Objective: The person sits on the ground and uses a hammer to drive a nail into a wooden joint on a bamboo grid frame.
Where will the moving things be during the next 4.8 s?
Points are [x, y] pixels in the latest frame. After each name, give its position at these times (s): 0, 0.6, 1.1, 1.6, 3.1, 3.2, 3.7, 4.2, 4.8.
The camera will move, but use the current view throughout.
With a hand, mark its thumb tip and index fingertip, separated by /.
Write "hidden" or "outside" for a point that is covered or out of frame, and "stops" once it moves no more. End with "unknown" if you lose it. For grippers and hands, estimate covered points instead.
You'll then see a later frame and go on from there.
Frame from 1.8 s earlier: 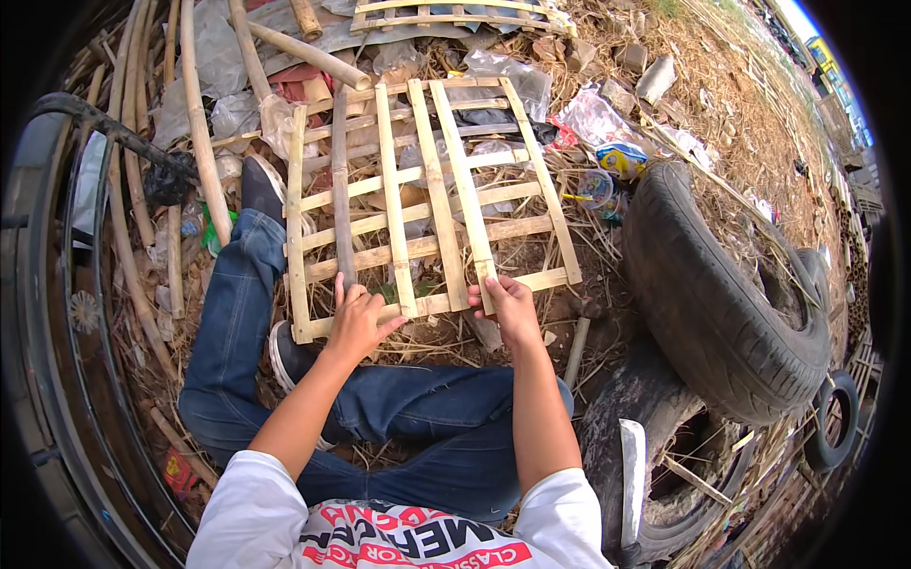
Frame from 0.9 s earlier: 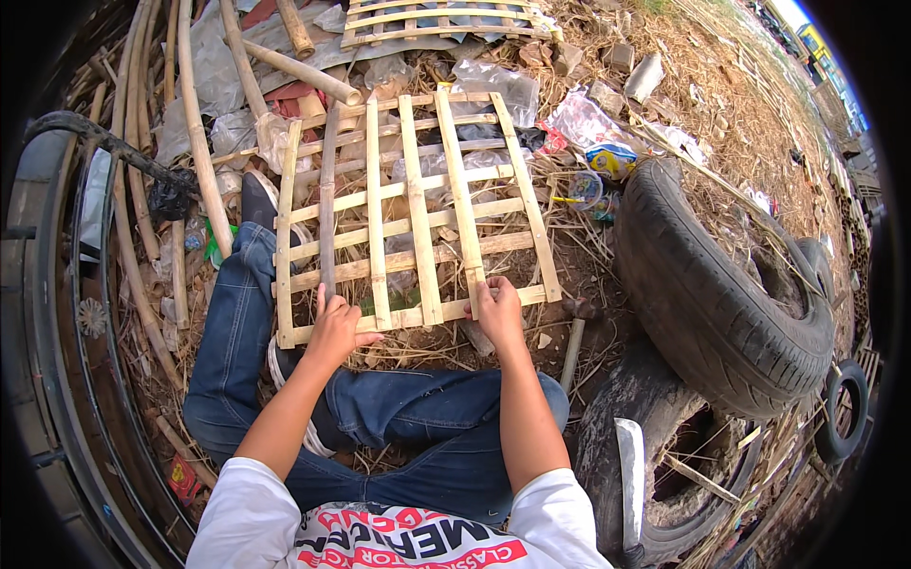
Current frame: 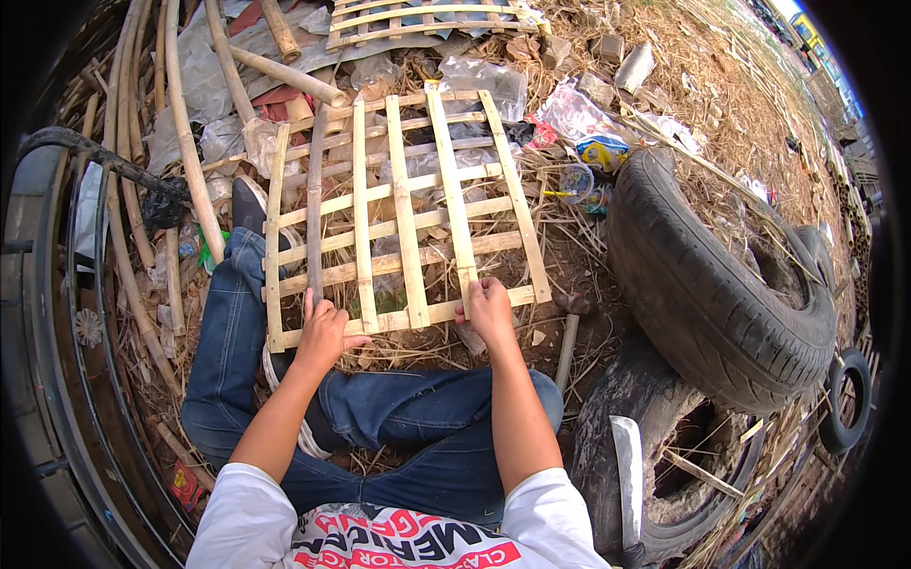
right hand: [474, 278]/[472, 285] [472, 279]/[477, 283] [464, 285]/[491, 277] [464, 289]/[487, 279] [472, 289]/[495, 280] [471, 289]/[494, 280] [457, 293]/[481, 284] stops

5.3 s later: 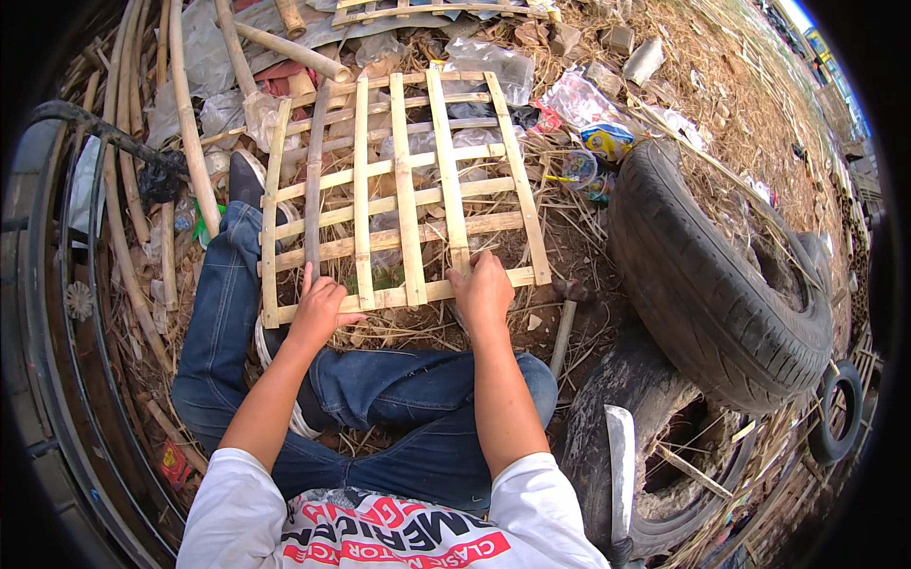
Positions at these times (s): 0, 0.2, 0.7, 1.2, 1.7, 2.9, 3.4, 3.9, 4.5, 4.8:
pale bamboo slat: [448, 172] [451, 173] [456, 172] [458, 173] [459, 172] [462, 176] [460, 175] [460, 175] [465, 188] [465, 188]
left hand: [362, 319]/[341, 298] [362, 318]/[340, 297] [361, 318]/[340, 299] [361, 319]/[340, 296] [362, 319]/[340, 296] [450, 324]/[440, 269] [466, 316]/[474, 253] [432, 338]/[415, 260] [359, 411]/[326, 342] [366, 438]/[338, 370]
right hand: [452, 276]/[477, 266] [456, 273]/[480, 265] [463, 273]/[486, 265] [466, 273]/[486, 267] [465, 272]/[487, 268] [483, 294]/[495, 274] [480, 291]/[493, 269] [463, 284]/[486, 256] [570, 368]/[580, 361] [554, 403]/[558, 389]

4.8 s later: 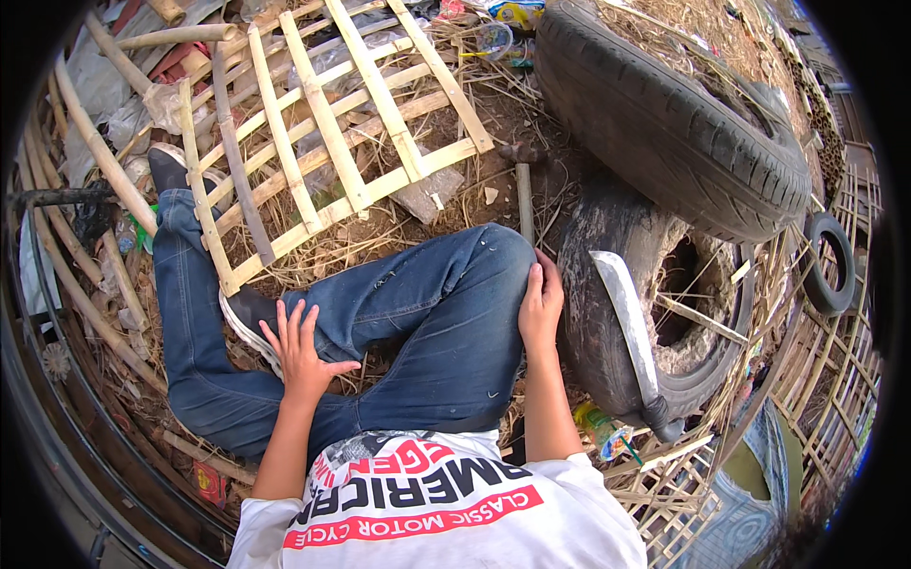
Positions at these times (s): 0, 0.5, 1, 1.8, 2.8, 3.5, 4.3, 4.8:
small metal nail: hidden hidden hidden hidden [542, 343] [448, 242] [419, 163] [416, 166]
left hand: [361, 367]/[309, 307] [346, 360]/[293, 298] [343, 355]/[290, 293] [335, 348]/[283, 289] [379, 326]/[328, 265] [448, 252]/[445, 236] [417, 168]/[411, 161] [415, 172]/[410, 165]
right hand: [535, 267]/[535, 252] [518, 391]/[524, 381] [647, 403]/[676, 393] [530, 371]/[539, 358] [538, 341]/[543, 344] [463, 228]/[447, 250] [429, 160]/[431, 155] [420, 161]/[424, 162]

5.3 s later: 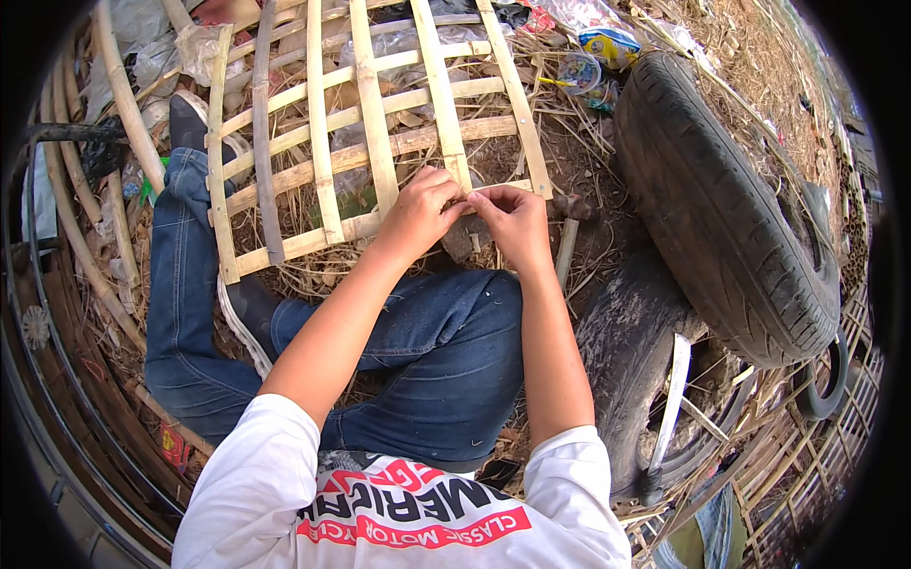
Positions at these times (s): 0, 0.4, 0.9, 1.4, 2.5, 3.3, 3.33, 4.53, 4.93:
hammer with pale handle: [567, 249] [567, 249] [567, 249] [568, 255] [520, 258] [522, 258] [525, 259] [528, 258] [518, 257]
right hand: [473, 195]/[476, 198] [472, 197]/[476, 199] [557, 222]/[556, 224] [554, 278]/[574, 273] [518, 283]/[512, 304] [521, 285]/[511, 304] [522, 286]/[512, 304] [528, 283]/[514, 303] [518, 284]/[507, 306]

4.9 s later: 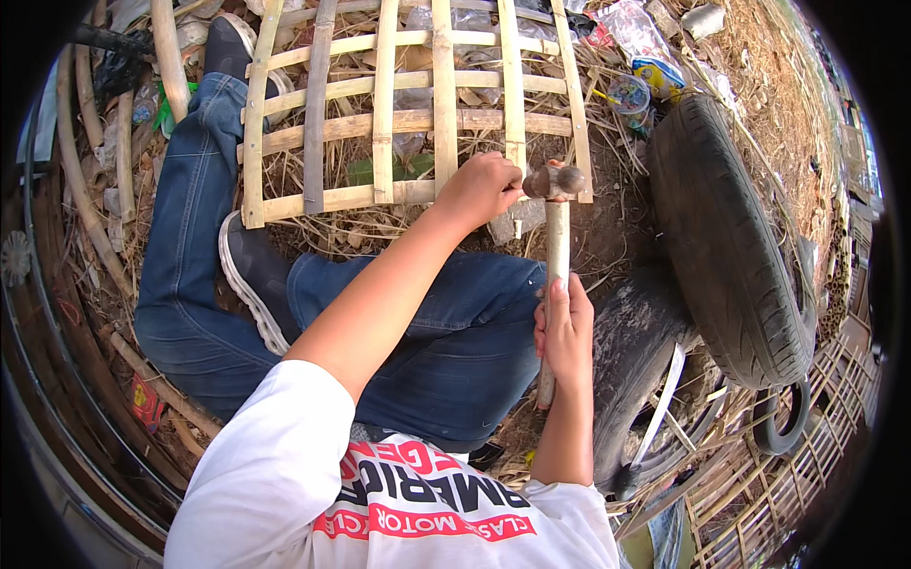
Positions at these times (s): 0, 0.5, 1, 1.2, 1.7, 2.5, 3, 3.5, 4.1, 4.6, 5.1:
hammer with pale handle: [558, 250] [572, 254] [552, 248] [553, 248] [586, 249] [557, 254] [552, 246] [579, 254] [572, 269] [577, 275] [572, 279]
left hand: [514, 193]/[508, 187] [521, 193]/[512, 187] [516, 193]/[506, 188] [519, 195]/[511, 187] [525, 195]/[513, 187] [521, 194]/[514, 187] [523, 192]/[513, 186] [524, 194]/[513, 186] [503, 220]/[528, 142] [491, 202]/[463, 173] [492, 211]/[466, 175]
right hand: [560, 275]/[542, 294] [573, 277]/[552, 297] [561, 269]/[545, 294] [563, 270]/[546, 293] [580, 273]/[559, 292] [562, 276]/[547, 299] [560, 269]/[546, 291] [574, 283]/[557, 305] [570, 292]/[553, 312] [569, 299]/[558, 316] [562, 301]/[553, 319]

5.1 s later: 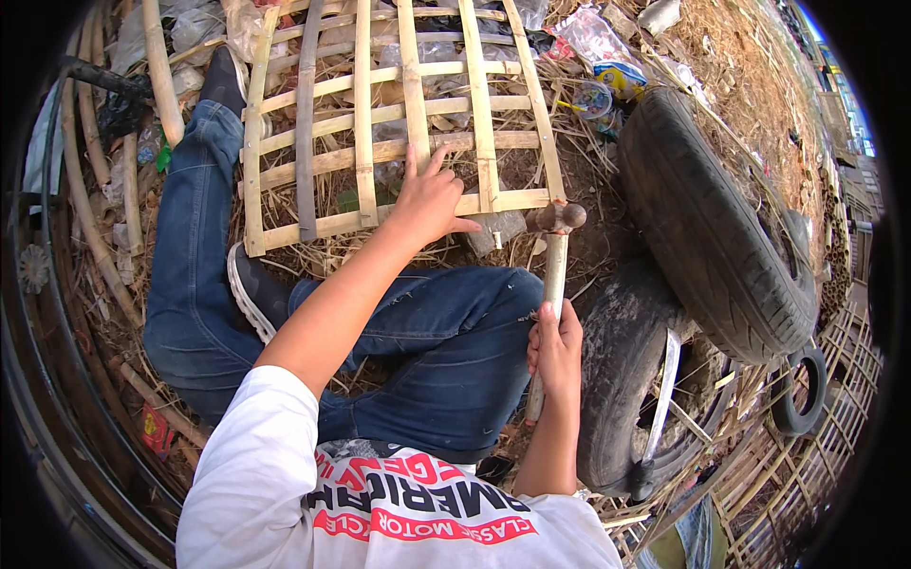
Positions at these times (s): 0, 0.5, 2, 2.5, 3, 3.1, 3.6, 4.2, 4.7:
hammer with pale handle: [554, 279] [553, 278] [524, 249] [526, 251] [540, 250] [524, 249] [531, 251] [537, 266] [537, 257]
left hand: [475, 226]/[449, 195] [474, 240]/[460, 179] [450, 252]/[497, 178] [459, 226]/[497, 177] [462, 203]/[496, 178] [463, 204]/[495, 179] [465, 204]/[498, 180] [457, 210]/[497, 181] [458, 212]/[498, 184]
right hand: [546, 300]/[540, 319] [547, 297]/[539, 317] [526, 268]/[520, 291] [524, 270]/[523, 293] [532, 272]/[528, 295] [521, 269]/[519, 291] [531, 270]/[526, 295] [537, 283]/[529, 307] [538, 277]/[529, 299]

